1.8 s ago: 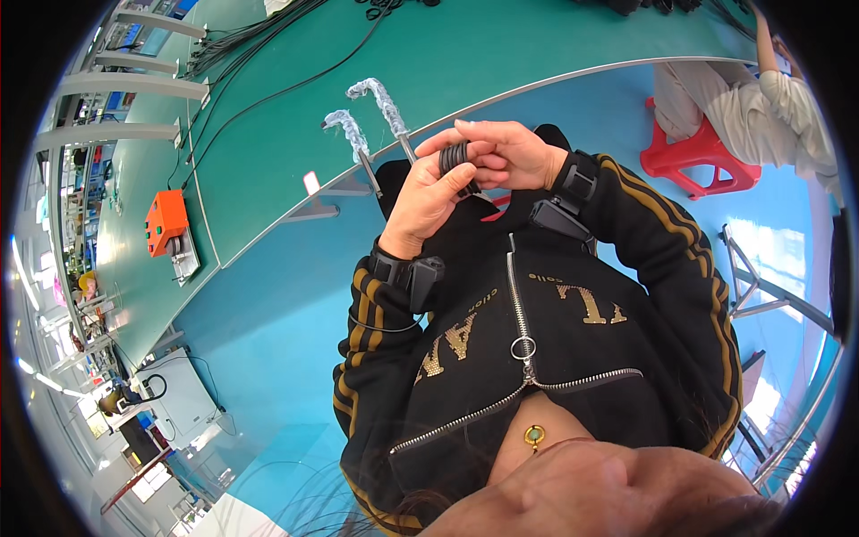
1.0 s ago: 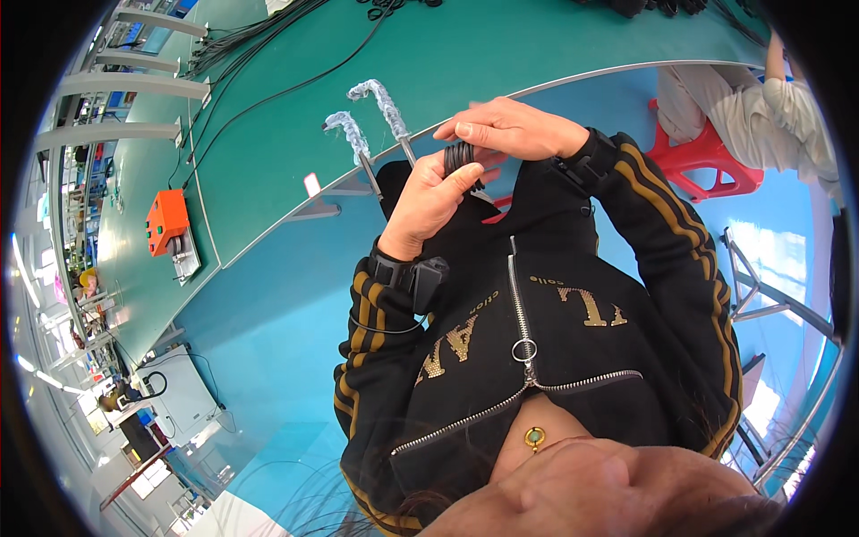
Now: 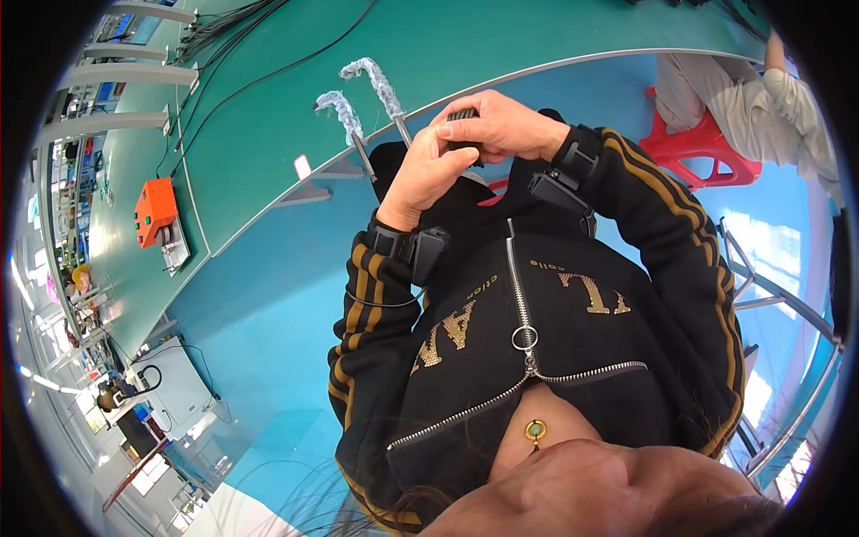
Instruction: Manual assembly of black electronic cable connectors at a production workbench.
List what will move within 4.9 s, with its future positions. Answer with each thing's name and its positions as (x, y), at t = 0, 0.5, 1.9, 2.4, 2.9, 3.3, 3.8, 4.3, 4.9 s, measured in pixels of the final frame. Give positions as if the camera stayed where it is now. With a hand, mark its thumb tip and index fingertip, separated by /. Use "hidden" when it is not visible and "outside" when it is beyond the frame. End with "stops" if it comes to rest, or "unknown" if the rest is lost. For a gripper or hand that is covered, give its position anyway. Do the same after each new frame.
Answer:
coiled black cable: (463, 130) (473, 128) (469, 129) (468, 133) (452, 130) (387, 123) (346, 126) (327, 90) (372, 22)
black elastic band: hidden hidden hidden hidden hidden hidden outside (378, 30) (407, 4)
left hand: (476, 141)/(485, 119) (460, 131)/(469, 118) (489, 152)/(497, 156) (490, 153)/(495, 156) (476, 150)/(482, 154) (410, 134)/(423, 136) (365, 132)/(380, 133) (346, 86)/(363, 82) (395, 23)/(396, 32)
right hand: (441, 130)/(439, 138) (444, 113)/(438, 121) (450, 147)/(434, 121) (448, 146)/(435, 138) (436, 146)/(422, 134) outside outside (374, 30)/(386, 30) outside/(406, 4)

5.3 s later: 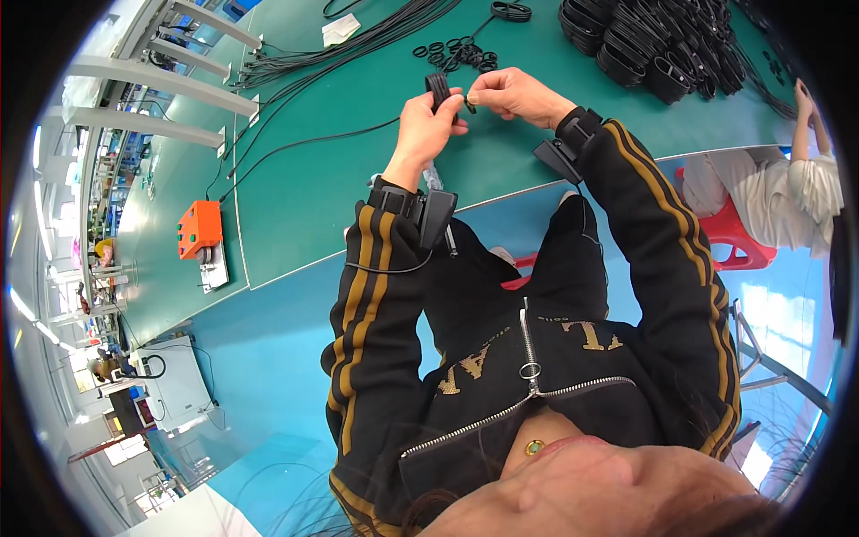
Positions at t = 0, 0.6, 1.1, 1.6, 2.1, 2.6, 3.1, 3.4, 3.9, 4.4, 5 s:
coiled black cable: (439, 93) (441, 110) (454, 118) (432, 120) (451, 130) (460, 141) (472, 153) (476, 155) (464, 151) (465, 152) (474, 160)
black elastic band: (470, 106) (458, 121) (454, 128) (436, 136) (449, 148) (461, 160) (475, 170) (479, 172) hidden hidden (477, 168)
left hand: (454, 96)/(457, 98) (461, 113)/(470, 118) (472, 132)/(473, 135) (458, 135)/(468, 137) (475, 148)/(485, 149) (442, 144)/(460, 143) (461, 155)/(480, 156) (469, 165)/(487, 158) (486, 174)/(466, 156) (480, 177)/(462, 158) (493, 191)/(494, 179)
right hand: (469, 96)/(476, 105) (477, 119)/(459, 119) (491, 118)/(450, 86) (476, 99)/(472, 100) (456, 120)/(446, 116) (469, 124)/(462, 125) (471, 137)/(466, 133) (472, 138)/(465, 135) (465, 135)/(463, 132) (466, 136)/(464, 137) (474, 142)/(463, 138)

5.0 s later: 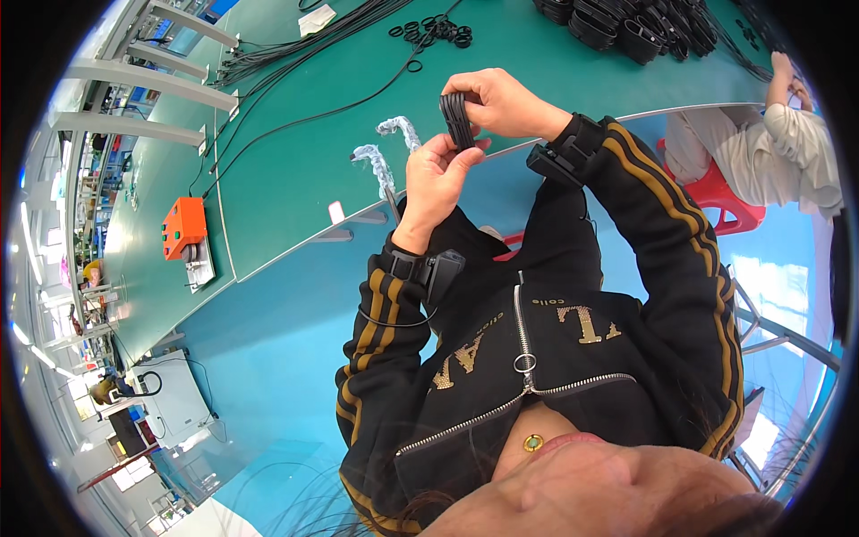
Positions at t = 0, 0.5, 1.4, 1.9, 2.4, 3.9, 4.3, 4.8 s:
coiled black cable: (458, 121) (462, 119) (473, 119) (475, 122) (470, 120) (535, 37) (698, 25) outside
left hand: (478, 149)/(478, 139) (479, 146)/(479, 137) (467, 139)/(480, 134) (462, 133)/(482, 138) (460, 133)/(470, 133) (476, 126)/(478, 116) (467, 139)/(471, 137) (462, 141)/(465, 142)
right hand: (456, 103)/(445, 101) (460, 108)/(446, 105) (459, 111)/(451, 115) (462, 117)/(453, 119) (454, 117)/(447, 114) (533, 58)/(531, 37) (685, 11)/(702, 10) outside

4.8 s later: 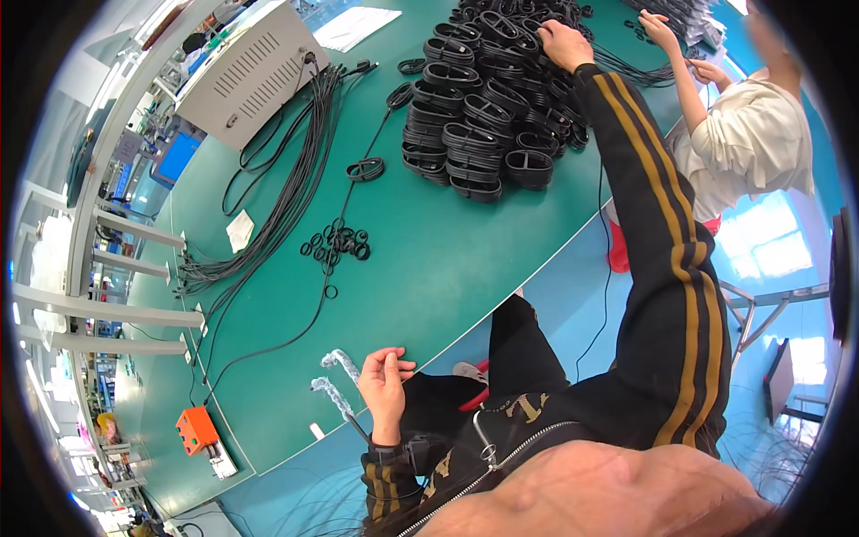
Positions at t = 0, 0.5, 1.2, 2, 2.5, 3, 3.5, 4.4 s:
long black cable: (311, 325) (315, 312) (252, 271) (245, 288) (422, 363) (404, 383) (405, 401) (408, 399)
left hand: (390, 354)/(394, 350) (399, 358)/(403, 353) (245, 343)/(215, 336) (195, 382)/(192, 380) (355, 436)/(351, 435) (399, 486)/(434, 483) (373, 426)/(386, 393) (340, 414)/(361, 381)
right hand: (537, 32)/(547, 24) (329, 183)/(331, 176) (248, 292)/(232, 287) (345, 192)/(330, 163) (476, 412)/(454, 381) (389, 419)/(379, 414) (440, 443)/(429, 440) (460, 451)/(468, 444)

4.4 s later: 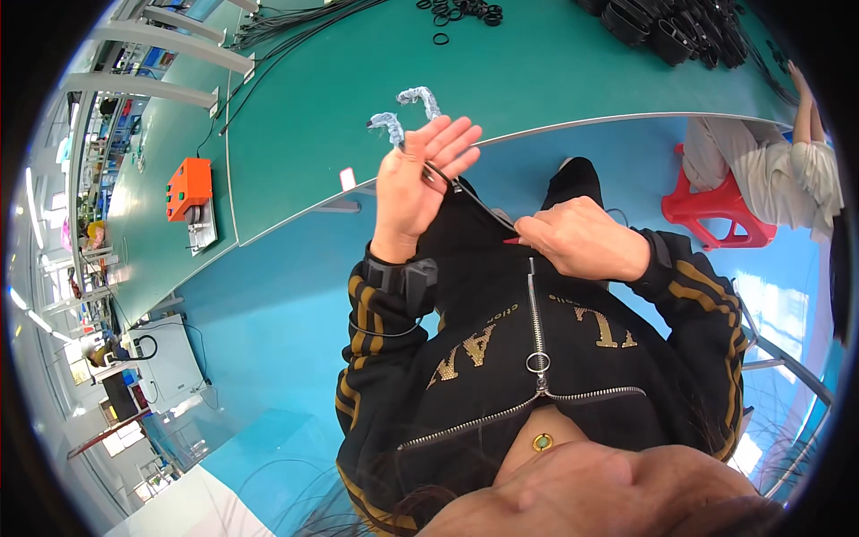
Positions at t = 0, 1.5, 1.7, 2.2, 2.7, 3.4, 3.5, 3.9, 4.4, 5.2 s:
long black cable: (463, 192) (495, 223) (487, 214) (470, 190) (467, 205) (465, 185) (479, 191) (490, 199) (493, 189) (503, 168)
left hand: (417, 132)/(450, 117) (515, 228)/(538, 205) (505, 216)/(530, 199) (486, 185)/(499, 160) (480, 193)/(514, 181) (484, 183)/(490, 151) (495, 192)/(506, 162) (507, 199)/(525, 197) (515, 210)/(524, 203) (509, 197)/(507, 179)
right hand: (531, 245)/(545, 237) (509, 189)/(505, 183) (510, 181)/(503, 175) (532, 226)/(525, 216) (518, 205)/(507, 194) (545, 207)/(527, 192) (526, 181)/(508, 167) (507, 171)/(475, 189) (477, 196)/(475, 197) (488, 164)/(482, 165)

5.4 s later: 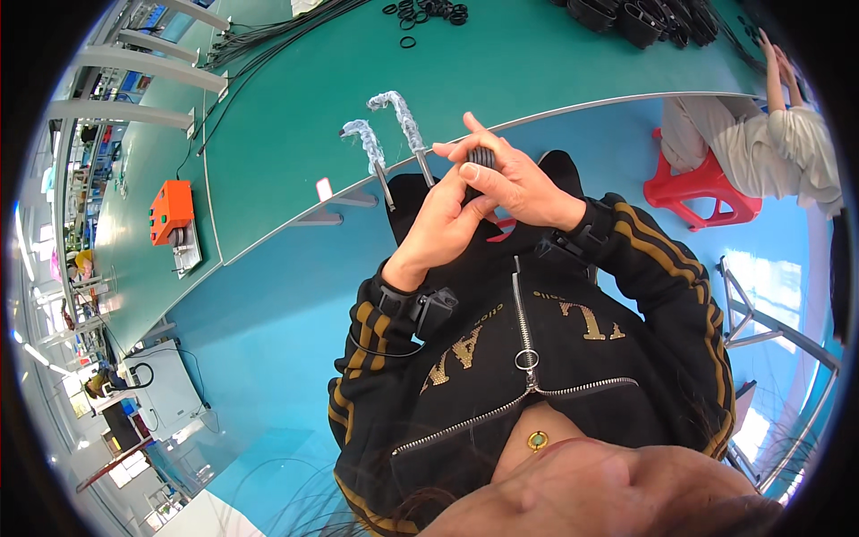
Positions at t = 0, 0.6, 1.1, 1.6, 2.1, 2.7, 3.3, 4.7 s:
long black cable: (479, 164) (486, 181) (489, 178) (481, 178) (429, 170) (363, 133) (412, 140) (458, 155)
black elastic band: (408, 42) (408, 42) (408, 42) (408, 42) (408, 42) (407, 120) (442, 136) (460, 161)
left hand: (495, 194)/(495, 182) (501, 200)/(504, 191) (500, 206)/(506, 194) (493, 205)/(499, 198) (450, 184)/(455, 183) (387, 135)/(391, 131) (432, 149)/(439, 152) (454, 169)/(471, 153)
right hand: (463, 173)/(456, 157) (494, 165)/(469, 147) (480, 192)/(448, 156) (462, 192)/(438, 168) (417, 129)/(399, 114) (411, 113)/(416, 116) (478, 153)/(443, 133) (465, 133)/(441, 128)

